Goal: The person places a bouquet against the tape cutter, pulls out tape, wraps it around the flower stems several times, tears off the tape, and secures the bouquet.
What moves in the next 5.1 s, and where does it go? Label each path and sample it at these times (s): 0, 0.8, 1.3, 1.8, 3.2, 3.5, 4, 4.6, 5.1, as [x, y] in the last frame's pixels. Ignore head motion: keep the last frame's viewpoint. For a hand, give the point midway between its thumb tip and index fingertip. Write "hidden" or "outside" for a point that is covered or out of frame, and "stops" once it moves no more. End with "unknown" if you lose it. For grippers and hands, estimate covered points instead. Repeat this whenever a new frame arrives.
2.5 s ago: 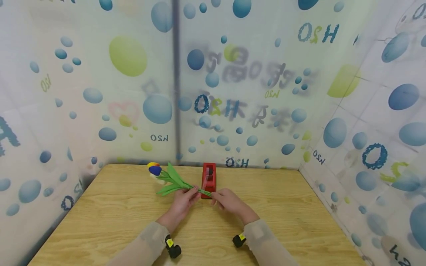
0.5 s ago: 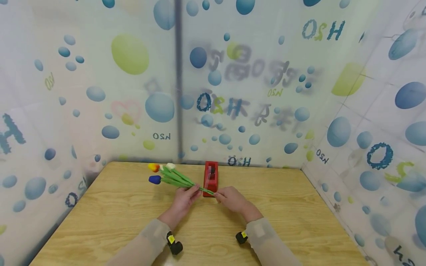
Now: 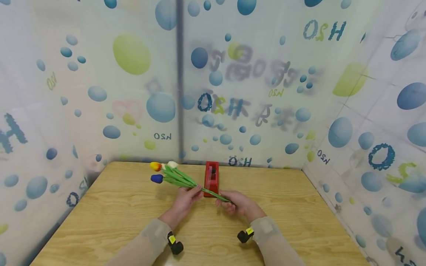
bouquet of artificial tulips: [180, 178] [179, 177] [178, 181] [179, 181] [179, 183] [181, 184] stops
right hand: [214, 197] [214, 199] [213, 198] [213, 197] [214, 198] [217, 192] [212, 190] [207, 189] [207, 191]

